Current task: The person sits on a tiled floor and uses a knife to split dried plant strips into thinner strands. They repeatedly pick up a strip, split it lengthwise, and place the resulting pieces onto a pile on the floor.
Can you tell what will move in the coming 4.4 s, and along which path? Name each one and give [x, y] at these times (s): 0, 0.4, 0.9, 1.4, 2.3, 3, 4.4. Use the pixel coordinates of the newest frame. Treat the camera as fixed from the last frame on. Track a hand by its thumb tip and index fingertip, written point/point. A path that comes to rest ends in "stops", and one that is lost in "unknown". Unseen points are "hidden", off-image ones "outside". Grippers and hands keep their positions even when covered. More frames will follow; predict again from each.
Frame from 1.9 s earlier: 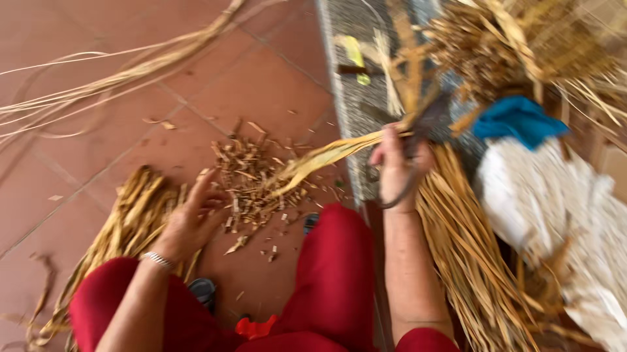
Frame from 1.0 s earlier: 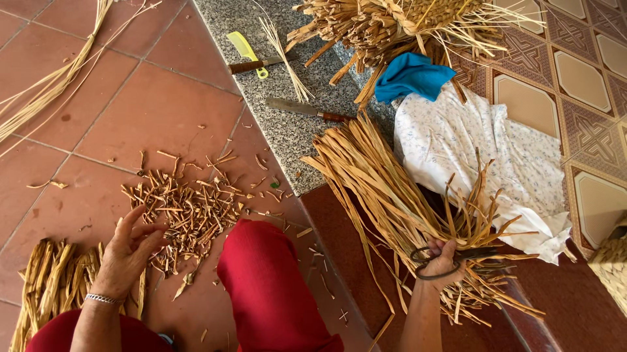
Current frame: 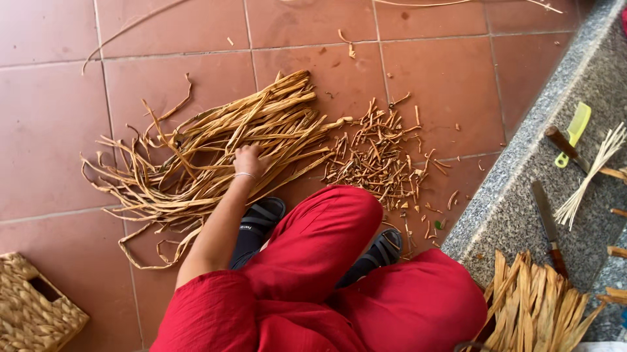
black metal scissors: [489, 317] [473, 201] [386, 187] [457, 190] [454, 225] [410, 211] [409, 205]
bunch of dried plant strips: hidden hidden [281, 143] [382, 176] [417, 199] [396, 184] [367, 169]
left hand: [275, 153]/[265, 143] [272, 153]/[267, 145] [302, 138]/[302, 130] [386, 202]/[440, 179] [431, 150]/[438, 153] [415, 148]/[422, 142] [401, 160]/[405, 152]
right hand: outside/[552, 339] [483, 191]/[466, 180] [387, 169]/[372, 166] [449, 171]/[446, 160] [430, 216]/[423, 215] [397, 191]/[397, 180] [408, 197]/[400, 179]

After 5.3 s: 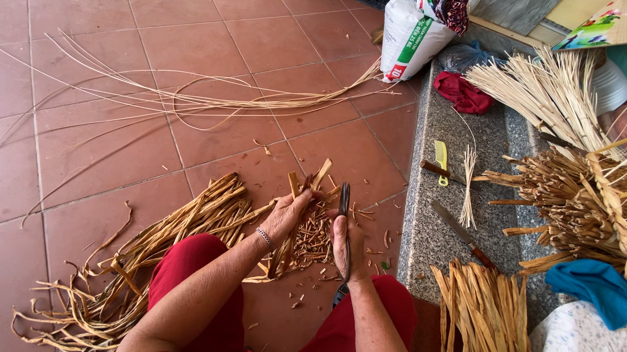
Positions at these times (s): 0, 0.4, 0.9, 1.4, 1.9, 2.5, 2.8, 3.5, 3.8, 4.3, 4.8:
black metal scissors: [345, 223] [346, 226] [345, 227] [345, 225] [323, 231] [347, 228] [349, 227] [333, 231] [338, 229] [314, 232] [325, 237]
left hand: [310, 193]/[320, 199] [316, 211]/[321, 215] [317, 214]/[321, 220] [313, 218]/[317, 219] [308, 212]/[313, 212] [310, 218]/[316, 216] [306, 210]/[312, 214] [306, 211]/[309, 213] [306, 211]/[309, 211] [302, 219]/[298, 189] [303, 209]/[307, 205]
right hand: [342, 216]/[329, 216] [344, 214]/[333, 222] [347, 216]/[330, 221] [352, 214]/[330, 222] [317, 229]/[320, 228] [345, 217]/[330, 223] [340, 214]/[333, 214] [334, 219]/[318, 221] [342, 221]/[324, 227] [304, 227]/[315, 225] [322, 221]/[315, 232]

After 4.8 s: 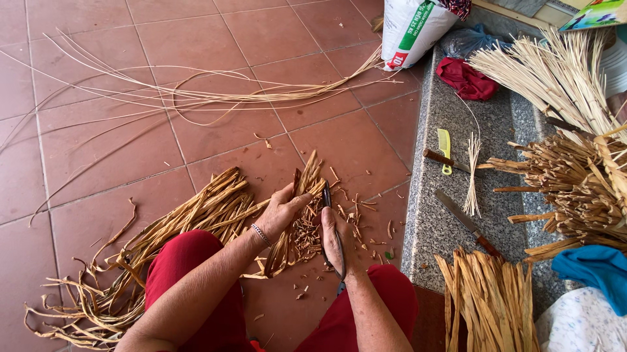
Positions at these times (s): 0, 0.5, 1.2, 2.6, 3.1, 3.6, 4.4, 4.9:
black metal scissors: [330, 225] [330, 225] [325, 223] [355, 215] [347, 222] [355, 215] [359, 221] [332, 274]
bunch of dried plant strips: [291, 213] [289, 214] [287, 214] [297, 230] [293, 244] [289, 230] [321, 212] [279, 222]
left hand: [307, 197]/[311, 193] [313, 201]/[314, 202] [310, 199]/[313, 199] [320, 225]/[320, 224] [323, 237]/[320, 234] [313, 206]/[321, 193] [306, 201]/[311, 221] [266, 175]/[269, 179]
right hand: [327, 209]/[320, 221] [327, 211]/[316, 215] [325, 213]/[317, 229] [346, 205]/[347, 191] [336, 211]/[336, 212] [333, 210]/[335, 205] [341, 201]/[343, 201] [315, 270]/[310, 276]

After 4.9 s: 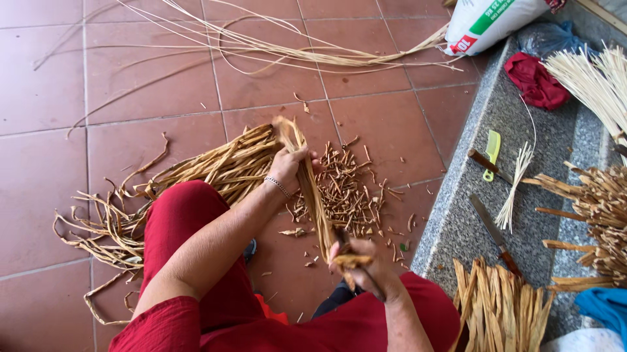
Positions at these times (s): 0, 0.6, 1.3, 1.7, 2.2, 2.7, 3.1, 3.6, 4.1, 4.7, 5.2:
black metal scissors: [357, 260] [319, 290] [361, 227] [378, 224] [384, 231] [391, 232] [383, 233] [388, 234] [380, 234] [396, 234] [376, 226]
bunch of dried plant strips: [312, 196] [300, 180] [318, 169] [318, 183] [318, 186] [321, 191] [322, 201] [324, 208] [325, 223] [327, 194] [364, 214]
left hand: [307, 144]/[308, 150] [298, 112]/[303, 117] [333, 161]/[331, 171] [336, 181]/[337, 183] [336, 190]/[336, 190] [340, 190]/[345, 188] [341, 196]/[354, 189] [345, 201]/[355, 207] [348, 218]/[347, 227] [335, 176]/[339, 195] [349, 227]/[364, 200]
right hand: [340, 253]/[334, 256] [320, 290]/[321, 286] [376, 227]/[348, 209] [392, 221]/[362, 208] [380, 225]/[381, 202] [392, 224]/[383, 215] [392, 229]/[371, 210] [398, 229]/[370, 219] [368, 234]/[383, 210] [384, 223]/[381, 219] [366, 212]/[363, 213]

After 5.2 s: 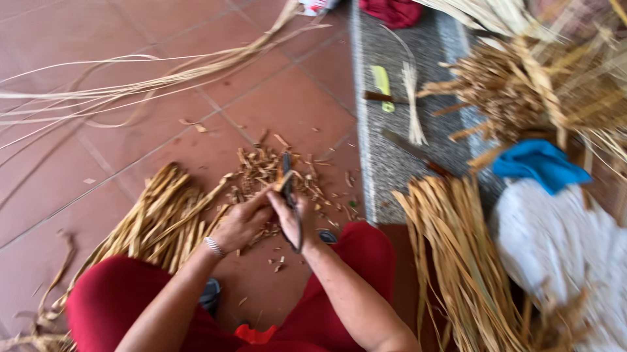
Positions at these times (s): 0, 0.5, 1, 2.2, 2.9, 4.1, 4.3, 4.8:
black metal scissors: [289, 198] [553, 207] outside hidden [294, 160] [289, 150] [281, 160] [270, 182]
bunch of dried plant strips: [274, 194] [520, 169] [533, 307] hidden hidden hidden hidden hidden
left hand: [268, 212]/[270, 182] [247, 202]/[248, 180] [256, 195]/[258, 178] [156, 226]/[144, 220] [156, 233]/[148, 228] [259, 188]/[268, 191] [260, 185]/[270, 186] [248, 179]/[257, 174]
right hand: [272, 192]/[274, 194] [598, 174]/[571, 171] outside [418, 153]/[405, 151] [285, 150]/[281, 147] [265, 151]/[267, 142] [259, 168]/[263, 151] [256, 179]/[256, 162]

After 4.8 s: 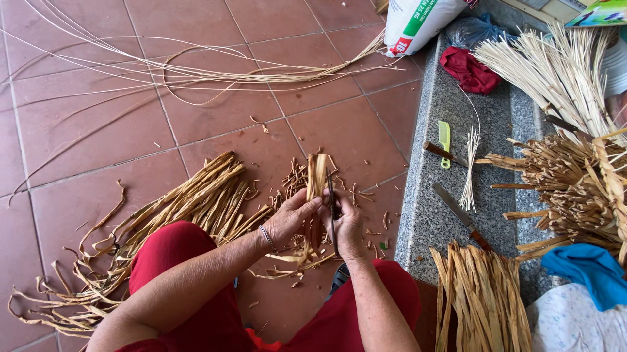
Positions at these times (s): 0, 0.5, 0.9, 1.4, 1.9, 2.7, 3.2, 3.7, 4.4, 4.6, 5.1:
black metal scissors: [332, 210] [301, 248] [319, 255] [340, 261] [328, 255] [320, 234] [347, 236] [319, 240] [307, 244] [315, 237] [307, 253]
bunch of dried plant strips: [313, 210] [294, 204] [281, 197] [231, 191] [246, 195] [272, 218] [283, 244] [262, 228] [258, 228] [260, 230] [266, 232]
left hand: [314, 201]/[320, 198] [293, 179]/[302, 177] [284, 176]/[291, 176] [234, 154]/[242, 151] [244, 169]/[248, 175] [287, 203]/[293, 204] [301, 246]/[307, 242] [284, 221]/[283, 218] [279, 223]/[282, 211] [281, 220]/[282, 215] [281, 215]/[290, 213]
right hand: [320, 203]/[326, 189] [301, 236]/[294, 230] [323, 233]/[303, 228] [330, 243]/[340, 246] [324, 250]/[332, 247] [298, 228]/[308, 223] [320, 228]/[335, 226] [327, 227]/[302, 219] [308, 233]/[297, 243] [315, 230]/[299, 236] [299, 235]/[292, 227]

